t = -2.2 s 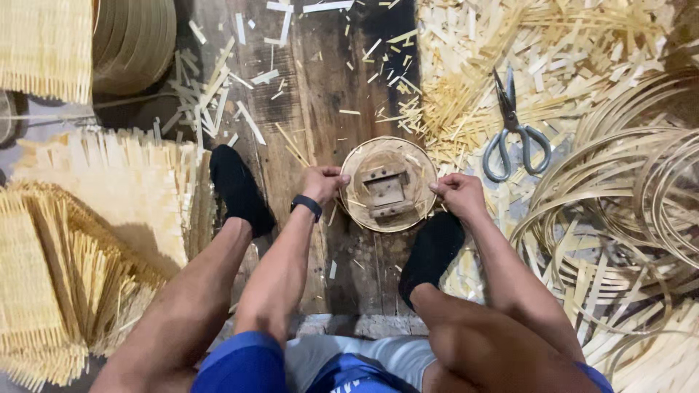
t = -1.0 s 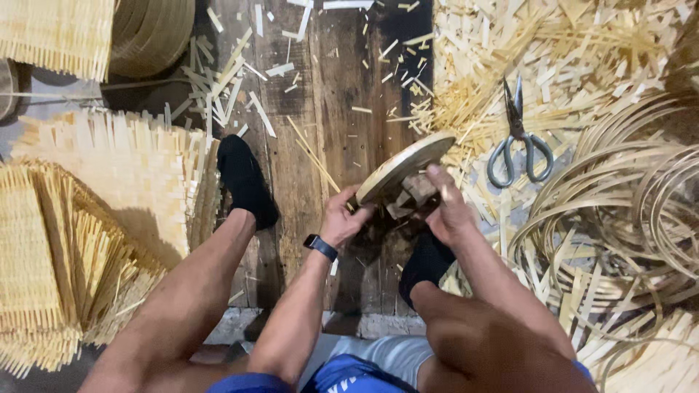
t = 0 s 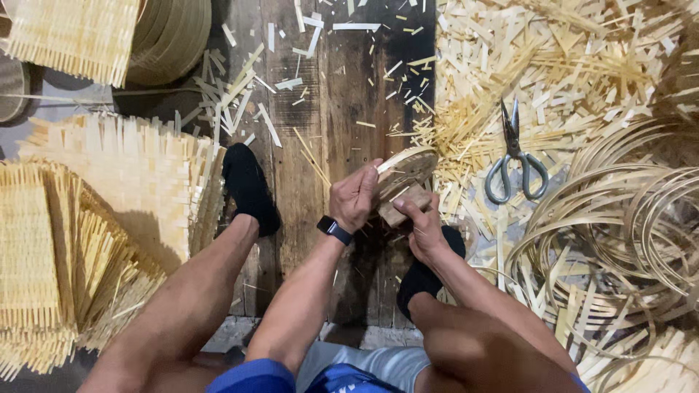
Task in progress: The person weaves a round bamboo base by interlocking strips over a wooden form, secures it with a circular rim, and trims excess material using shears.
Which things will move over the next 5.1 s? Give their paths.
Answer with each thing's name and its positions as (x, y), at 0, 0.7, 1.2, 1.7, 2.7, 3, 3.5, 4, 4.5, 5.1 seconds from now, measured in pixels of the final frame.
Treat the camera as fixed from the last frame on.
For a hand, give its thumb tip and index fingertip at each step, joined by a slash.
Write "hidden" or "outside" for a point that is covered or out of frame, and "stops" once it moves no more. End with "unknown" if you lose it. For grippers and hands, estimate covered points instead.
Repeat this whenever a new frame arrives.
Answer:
round wooden form with block handle: (405, 191) (466, 198) (464, 197) (407, 176) (371, 145) (371, 145) (371, 145) hidden hidden hidden
round woven bamboo tray: (400, 170) (346, 188) (340, 157) (323, 43) outside stops
bunch of woven bamboo mats: (70, 35) (70, 35) (70, 35) (70, 35) outside outside (65, 259) stops
woven bamboo mat: hidden hidden hidden hidden hidden hidden outside (385, 163) (381, 157) (393, 159)
left hand: (370, 172)/(376, 159) (298, 177)/(303, 187) (310, 177)/(318, 174) (374, 164)/(378, 166) outside outside outside (352, 216)/(347, 198) (330, 165)/(320, 159) (335, 166)/(325, 153)
right hand: (401, 203)/(415, 190) (489, 213)/(474, 189) (486, 204)/(473, 183) (448, 176)/(426, 162) (422, 196)/(417, 197) (423, 196)/(417, 198) (448, 185)/(435, 188) (429, 168)/(432, 160) (423, 170)/(431, 162) (518, 180)/(539, 168)

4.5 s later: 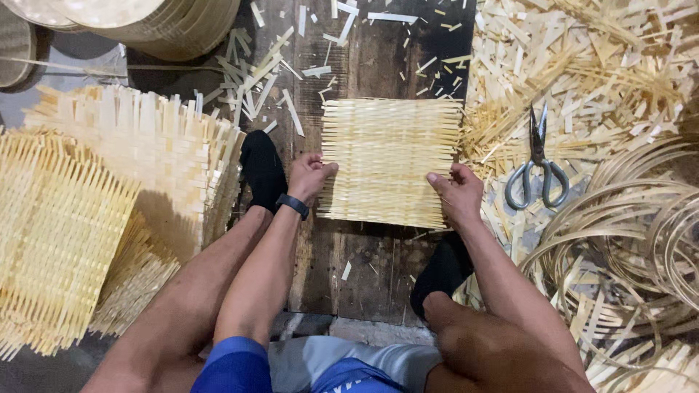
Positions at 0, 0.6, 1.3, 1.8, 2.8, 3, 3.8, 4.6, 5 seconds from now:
woven bamboo mat: (390, 162) (404, 165) (412, 170) stops
bamboo rim hoop: hidden hidden outside outside (504, 229) (493, 161) (494, 375) (446, 216) (425, 185)
left hand: (336, 166)/(325, 159) (341, 168)/(331, 153) (323, 150)/(303, 135) (328, 136)/(299, 122) (415, 133)/(412, 162) (386, 123)/(392, 150) (475, 168)/(443, 231) (362, 122)/(384, 151) (347, 142)/(357, 145)
right hand: (431, 177)/(439, 169) (528, 194)/(549, 183) outside outside (644, 138)/(637, 188) (626, 144)/(602, 161) (461, 241)/(469, 245) (579, 158)/(560, 200) (502, 174)/(493, 175)

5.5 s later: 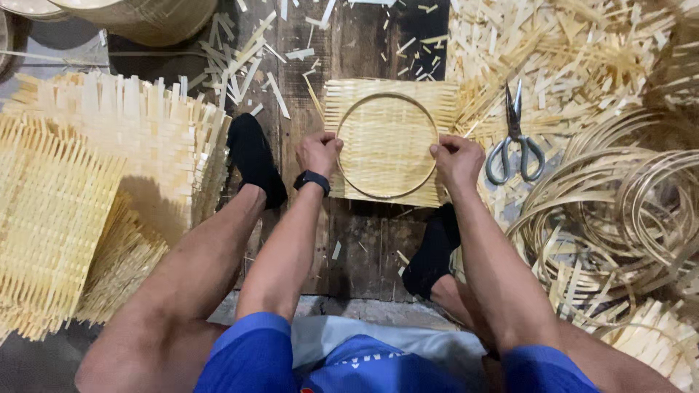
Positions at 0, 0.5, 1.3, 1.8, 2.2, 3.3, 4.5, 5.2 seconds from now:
round wooden form with block handle: hidden hidden hidden hidden hidden (345, 167) (378, 152) (387, 156)
woven bamboo mat: (388, 143) (388, 143) (388, 143) (396, 128) (386, 134) (349, 169) (379, 155) (389, 157)
bamboo rim hoop: (387, 145) (390, 142) (386, 145) (391, 136) (385, 133) (346, 167) (378, 154) (387, 157)
metal shears: (514, 134) (514, 134) (514, 134) (514, 134) (514, 134) (491, 139) (440, 150) (447, 151)
left hand: (338, 142)/(334, 137) (341, 138)/(334, 132) (337, 129)/(329, 124) (387, 94)/(388, 89) (387, 90)/(385, 95) (299, 187)/(313, 172) (385, 174)/(370, 119) (397, 173)/(374, 122)
right hand: (434, 147)/(441, 138) (438, 140)/(446, 133) (418, 155)/(438, 134) (360, 189)/(362, 152) (401, 92)/(398, 91) (481, 174)/(507, 158) (424, 170)/(436, 181) (452, 165)/(472, 163)

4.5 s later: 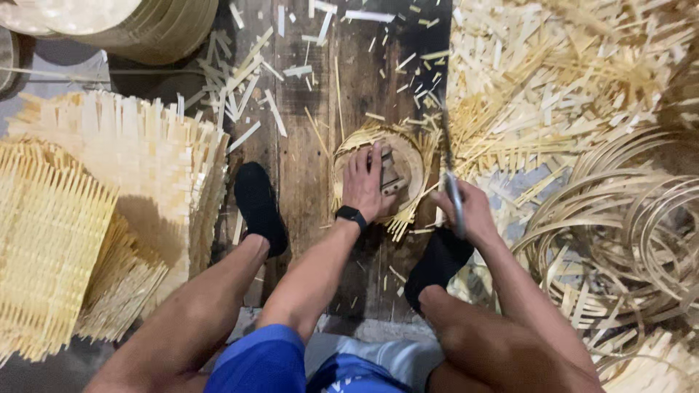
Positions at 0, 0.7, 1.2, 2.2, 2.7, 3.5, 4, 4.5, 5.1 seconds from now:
round wooden form with block handle: (384, 172) (394, 177) (392, 181) (390, 180) (381, 188) (381, 184) (377, 182) (385, 184) (387, 190)
woven bamboo mat: (386, 176) (396, 179) (391, 183) (388, 180) (381, 186) (381, 184) (377, 182) (385, 184) (387, 190)
bamboo rim hoop: (384, 175) (395, 178) (392, 182) (391, 181) (382, 188) (383, 184) (379, 182) (387, 184) (390, 189)
metal shears: (450, 175) (458, 170) (448, 164) (442, 162) (446, 170) (441, 174) (461, 170) (453, 172) (447, 167)
left hand: (392, 196)/(376, 142) (405, 195)/(381, 144) (393, 203)/(398, 146) (397, 215)/(407, 158) (387, 213)/(399, 172) (399, 216)/(407, 181) (401, 203)/(412, 176) (402, 211)/(400, 161) (378, 198)/(418, 180)
right hand: (433, 195)/(446, 206) (463, 186)/(485, 184) (459, 182)/(480, 172) (448, 186)/(477, 174) (456, 186)/(474, 172) (464, 184)/(474, 177) (469, 188)/(483, 193) (467, 183)/(476, 176) (457, 185)/(474, 162)

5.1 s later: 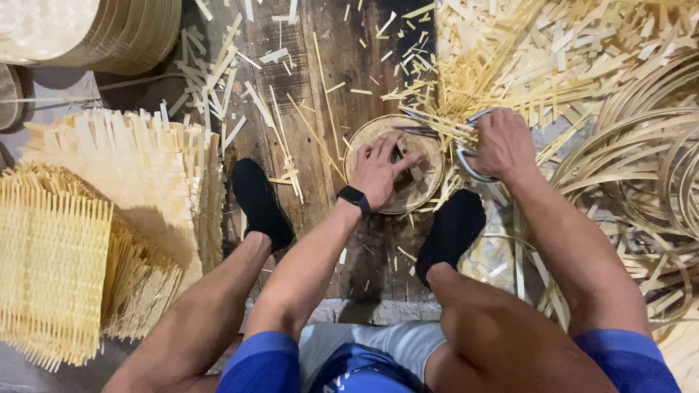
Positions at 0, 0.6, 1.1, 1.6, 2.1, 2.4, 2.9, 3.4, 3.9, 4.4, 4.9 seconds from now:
round wooden form with block handle: (394, 164) (395, 167) (404, 173) (404, 173) (403, 172) (396, 153) (388, 151) (412, 176) (447, 186) (379, 154) (359, 159)
woven bamboo mat: (394, 164) (395, 167) (404, 173) (404, 173) (403, 172) (398, 156) (388, 154) (378, 144) outside hidden hidden
bamboo rim hoop: (394, 164) (395, 166) (403, 172) (406, 174) (403, 172) (398, 156) (389, 154) (379, 144) outside hidden hidden
metal shears: (453, 133) (469, 132) (533, 117) stops
left hand: (382, 175)/(422, 152) (402, 197)/(424, 165) (408, 117)/(400, 115) (411, 123)/(406, 121) (360, 169)/(356, 167) (364, 184)/(373, 182) (361, 181)/(358, 168) (342, 152)/(349, 135) (329, 70)/(334, 67) (353, 138)/(344, 128) (113, 262)/(101, 261)
right hand: (470, 151)/(488, 122) (479, 150)/(494, 140) (452, 162)/(453, 162) (448, 159)/(452, 163) (447, 172)/(451, 177) (442, 182)/(437, 187) (434, 170)/(428, 167) (451, 166)/(425, 156) (494, 184)/(469, 167) (453, 130)/(424, 125) (430, 150)/(423, 155)

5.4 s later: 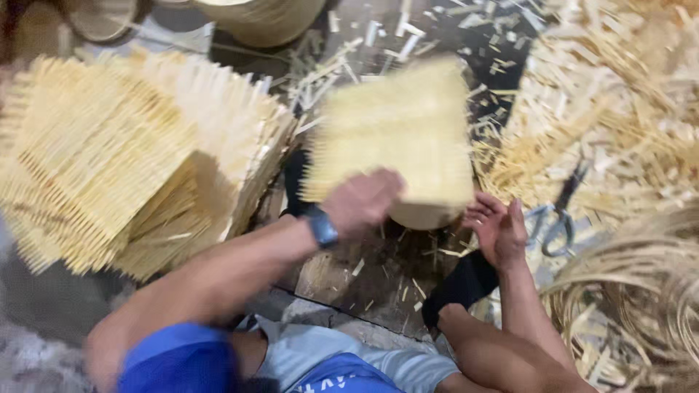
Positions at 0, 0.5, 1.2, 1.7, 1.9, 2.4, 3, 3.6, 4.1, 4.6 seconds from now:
woven bamboo mat: (391, 136) (438, 191) (454, 206) stops
pale bamboo rim hoop: hidden hidden outside outside (687, 238) (510, 155) (504, 314) (515, 181) (479, 238) (485, 206)
left hand: (392, 194)/(397, 185) (393, 182)/(387, 173) (393, 180)/(370, 160) (477, 171)/(479, 149) (544, 174)/(559, 177) (413, 166)/(445, 183) (501, 171)/(485, 233) (417, 143)/(439, 154) (471, 165)/(448, 186) (419, 153)/(427, 178)
right hand: (516, 203)/(483, 198) (476, 214)/(482, 213) outside outside outside (574, 210)/(583, 184) (494, 238)/(509, 238) (639, 205)/(586, 199) (568, 204)/(548, 230) (584, 197)/(569, 227)

